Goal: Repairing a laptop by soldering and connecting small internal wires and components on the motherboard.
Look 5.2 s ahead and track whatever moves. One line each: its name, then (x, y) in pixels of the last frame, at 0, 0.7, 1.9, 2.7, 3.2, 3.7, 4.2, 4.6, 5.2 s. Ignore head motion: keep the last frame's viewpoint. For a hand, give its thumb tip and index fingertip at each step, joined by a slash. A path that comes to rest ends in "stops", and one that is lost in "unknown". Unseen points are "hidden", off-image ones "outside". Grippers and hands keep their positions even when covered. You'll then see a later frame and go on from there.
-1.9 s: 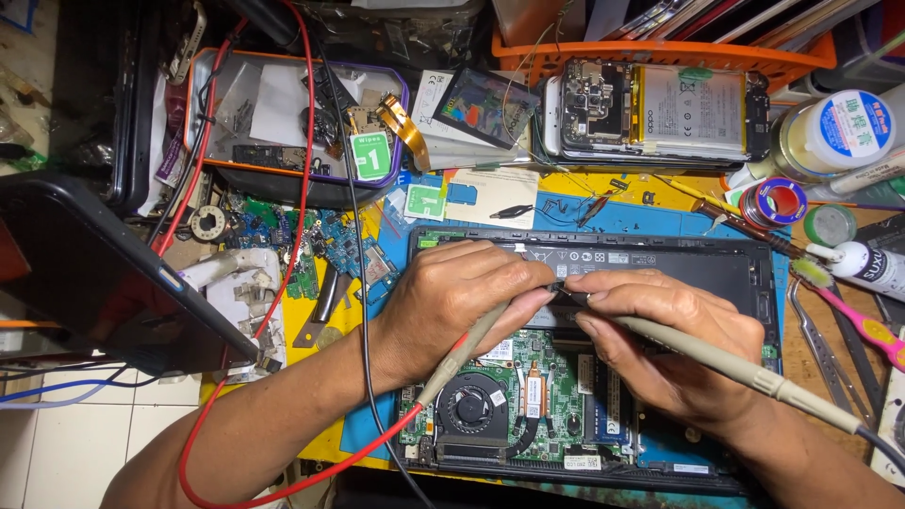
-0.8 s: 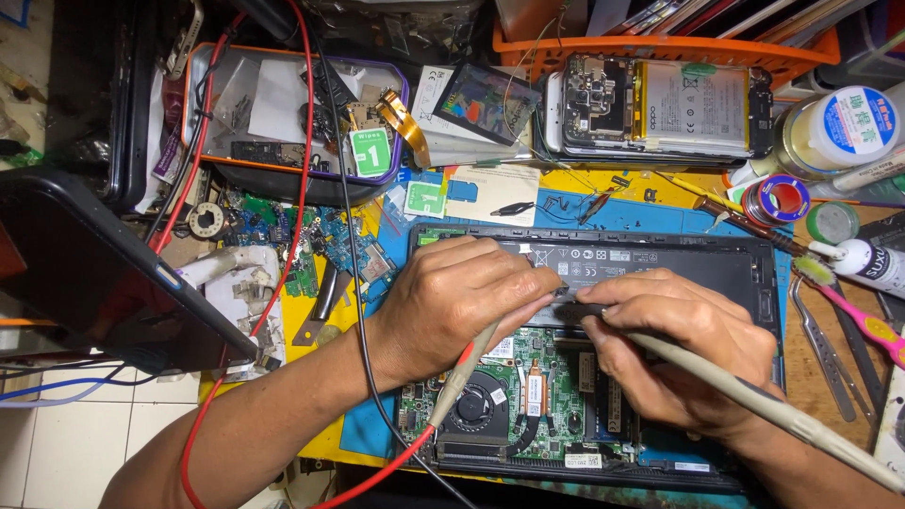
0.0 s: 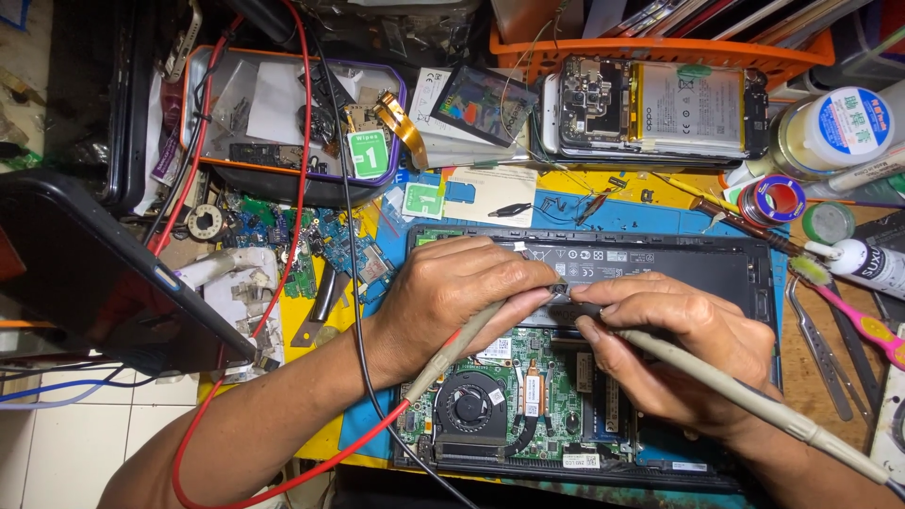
gray multimeter probe with red lead: (457, 346) (464, 340) (404, 246) (398, 213) (403, 222) (404, 224) (405, 225) (405, 226) (414, 204)
gray multimeter probe with black lead: (742, 394) (745, 385) (764, 362) (764, 364) (757, 370) (756, 369) (755, 369) (754, 370) (762, 367)
small power jack with wires and white connector: (559, 291) (557, 282) (587, 248) (584, 251) (577, 255) stops
left hand: (552, 292)/(550, 281) (557, 303)/(546, 264) (504, 229)/(508, 203) (513, 241)/(513, 235) (514, 244)/(515, 234) stops
right hand: (577, 326)/(611, 317) (591, 316)/(616, 306) (615, 279)/(654, 270) (613, 280)/(653, 274) (609, 287)/(646, 280) stops

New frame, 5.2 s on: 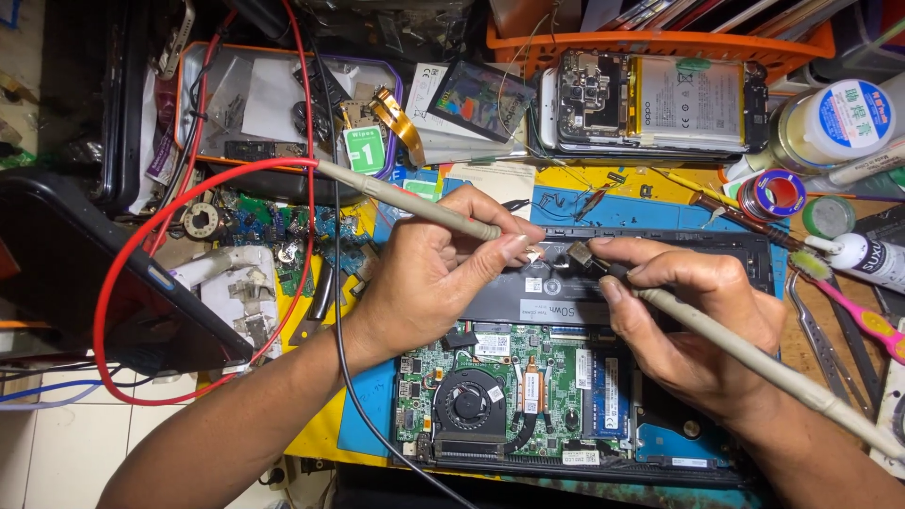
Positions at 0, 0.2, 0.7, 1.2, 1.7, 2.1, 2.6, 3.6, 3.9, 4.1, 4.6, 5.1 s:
gray multimeter probe with red lead: (412, 202) (413, 201) (425, 211) (430, 221) (429, 224) (423, 225) (435, 231) (440, 234) (441, 244) (444, 251) stops
gray multimeter probe with black lead: (764, 365) (759, 365) (750, 373) (753, 373) (750, 371) (742, 364) (751, 369) (758, 367) (754, 366) (749, 366) (756, 368) (757, 368)
left hand: (519, 244)/(519, 236) (520, 244)/(521, 236) (525, 256)/(526, 247) (533, 263)/(526, 260) (529, 263)/(522, 257) (525, 256)/(520, 254) (532, 263)/(530, 260) (531, 268)/(533, 262) (532, 270)/(534, 265) (533, 274)/(539, 266) stops

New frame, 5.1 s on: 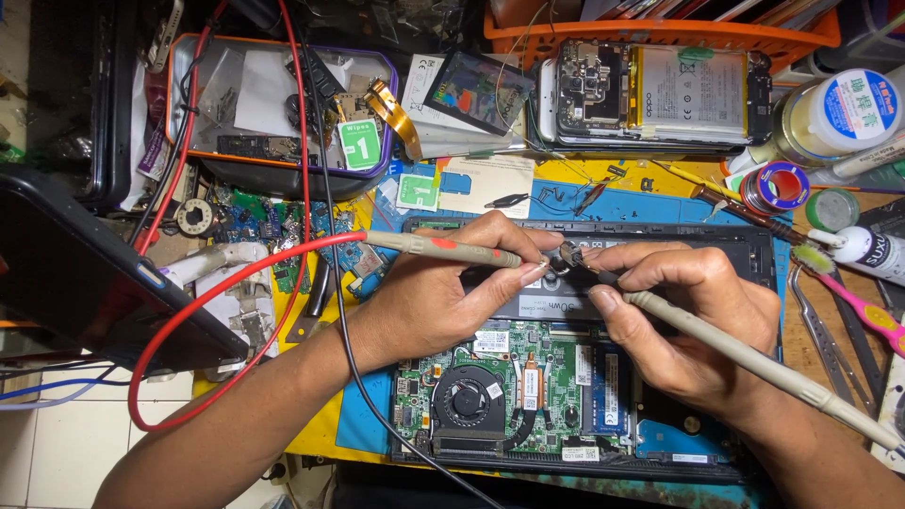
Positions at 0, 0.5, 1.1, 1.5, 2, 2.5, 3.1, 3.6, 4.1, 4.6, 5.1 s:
gray multimeter probe with black lead: (759, 365) (763, 364) (762, 364) (766, 360) (764, 358) (762, 359) (765, 358) (759, 359) (647, 372) (717, 377) (759, 371)
small power jack with wires and white connector: (568, 256) (569, 258) (569, 263) (569, 262) (567, 263) (568, 262) (570, 259) (570, 290) (557, 302) (564, 279) (569, 278)
right hand: (600, 292)/(633, 282) (603, 291)/(635, 282) (605, 292)/(636, 286) (607, 289)/(638, 283) (606, 297)/(637, 287) (606, 297)/(633, 286) (609, 290)/(640, 280) (604, 288)/(629, 283) (568, 297)/(560, 274) (582, 293)/(592, 273) (593, 285)/(594, 272)

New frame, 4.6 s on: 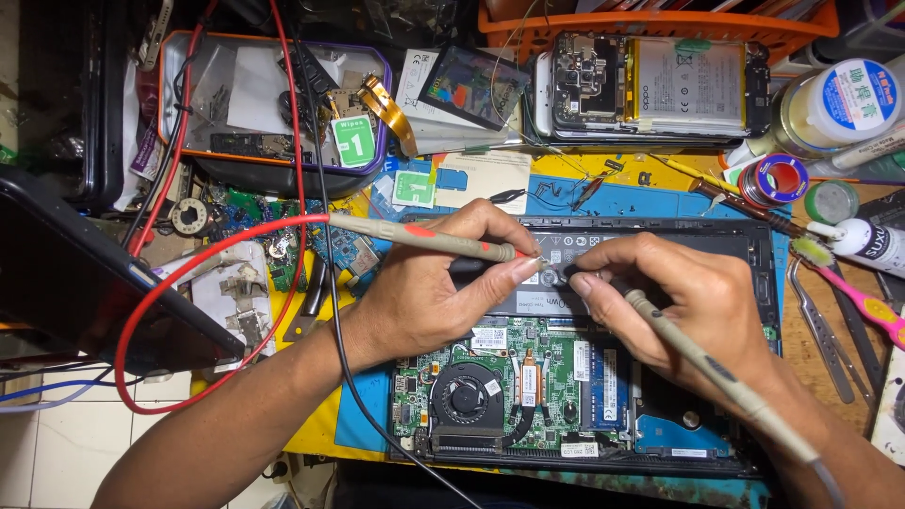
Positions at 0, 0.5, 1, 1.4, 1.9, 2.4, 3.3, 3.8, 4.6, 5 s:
gray multimeter probe with red lead: (424, 236) (426, 238) (425, 239) (426, 241) (402, 189) (401, 174) stops
gray multimeter probe with black lead: (714, 370) (756, 364) (758, 360) (757, 361) (776, 367) (826, 414) (803, 304) (800, 317) (785, 345) (785, 348)
small power jack with wires and white connector: (560, 274) (565, 273) (564, 273) (563, 274) (554, 252) (574, 236) stops
left hand: (528, 265)/(528, 250) (527, 267)/(535, 255) (528, 266)/(531, 257) (527, 267)/(534, 255) (502, 223)/(506, 218) (486, 197)/(489, 202) (485, 195)/(485, 199) (480, 194)/(480, 197) (477, 192)/(480, 198) (484, 198)/(486, 204)
right hand: (579, 288)/(589, 268) (589, 280)/(590, 267) (590, 277)/(589, 267) (589, 280)/(591, 268) (711, 270)/(648, 205) (696, 303)/(627, 242) (638, 267)/(666, 254) (631, 277)/(661, 261) (615, 281)/(651, 267) (615, 280)/(648, 267)

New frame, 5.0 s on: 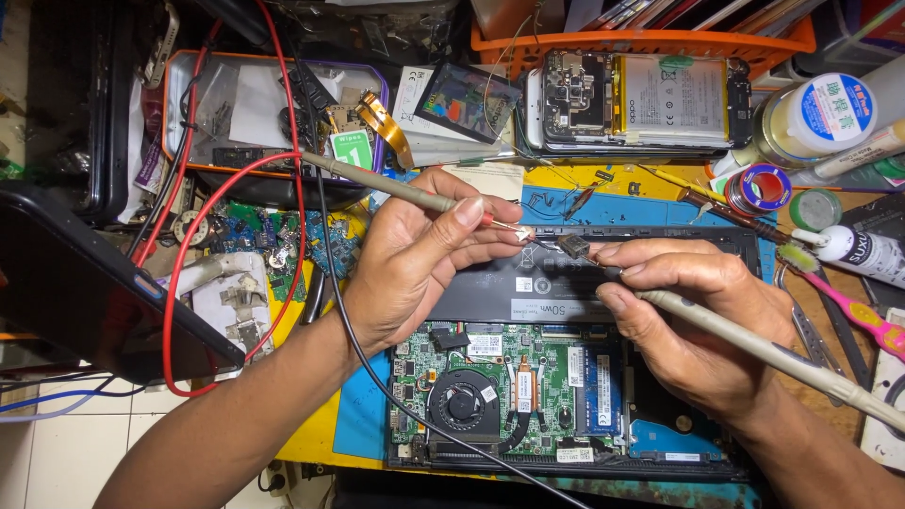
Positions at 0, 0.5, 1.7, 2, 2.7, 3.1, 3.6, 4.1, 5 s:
gray multimeter probe with black lead: (766, 351) (769, 353) (759, 352) (757, 351) (756, 354) (750, 362) (748, 362) (747, 360) (742, 372)
left hand: (477, 208)/(480, 214) (476, 208)/(479, 211) (486, 218)/(487, 215) (488, 218)/(489, 216) (486, 218)/(489, 220) (485, 215)/(488, 217) (486, 217)/(490, 215) (487, 222)/(491, 216) (496, 229)/(496, 226)
right hand: (604, 287)/(636, 275) (613, 282)/(642, 273) (597, 278)/(619, 275) (599, 275)/(621, 275) (599, 277)/(622, 274) (599, 276)/(618, 275) stops

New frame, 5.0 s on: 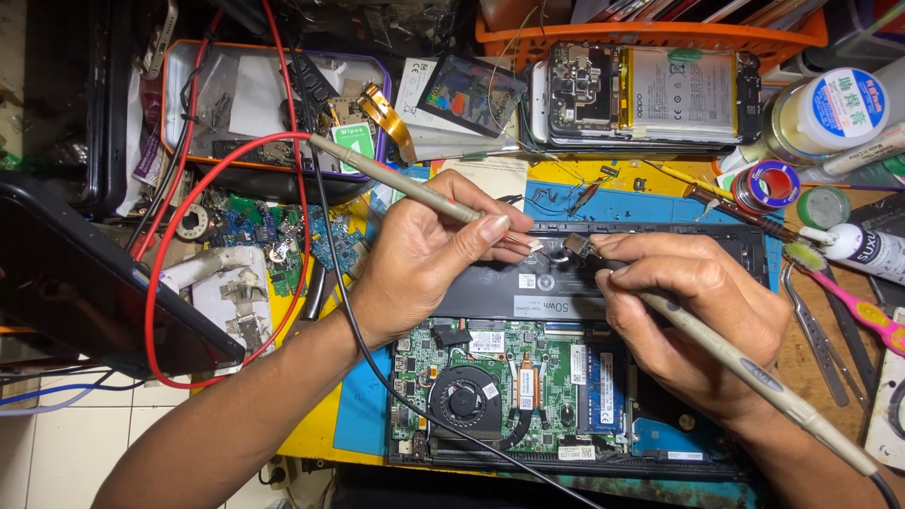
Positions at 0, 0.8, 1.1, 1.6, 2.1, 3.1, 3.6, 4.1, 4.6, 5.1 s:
gray multimeter probe with red lead: (406, 185) (408, 186) (404, 185) (399, 191) (408, 194) (426, 204) (428, 204) (432, 212) (403, 210) (400, 186)
small power jack with wires and white connector: (570, 247) (572, 250) (568, 252) (571, 249) (572, 251) (568, 261) (567, 263) (567, 264) (577, 258) (562, 267)
left hand: (500, 224)/(500, 221) (502, 230)/(505, 226) (503, 227)/(503, 224) (500, 226)/(503, 221) (510, 237)/(507, 232) (518, 263)/(515, 255) (518, 261)/(518, 255) (524, 264)/(523, 260) (509, 239)/(510, 233) (496, 215)/(530, 210)
right hand: (603, 283)/(621, 278) (607, 280)/(622, 282) (600, 282)/(615, 281) (603, 280)/(621, 275) (602, 280)/(623, 279) (594, 289)/(611, 288) (593, 292)/(613, 288) (588, 289)/(608, 288) (600, 285)/(622, 284) (590, 298)/(609, 294)

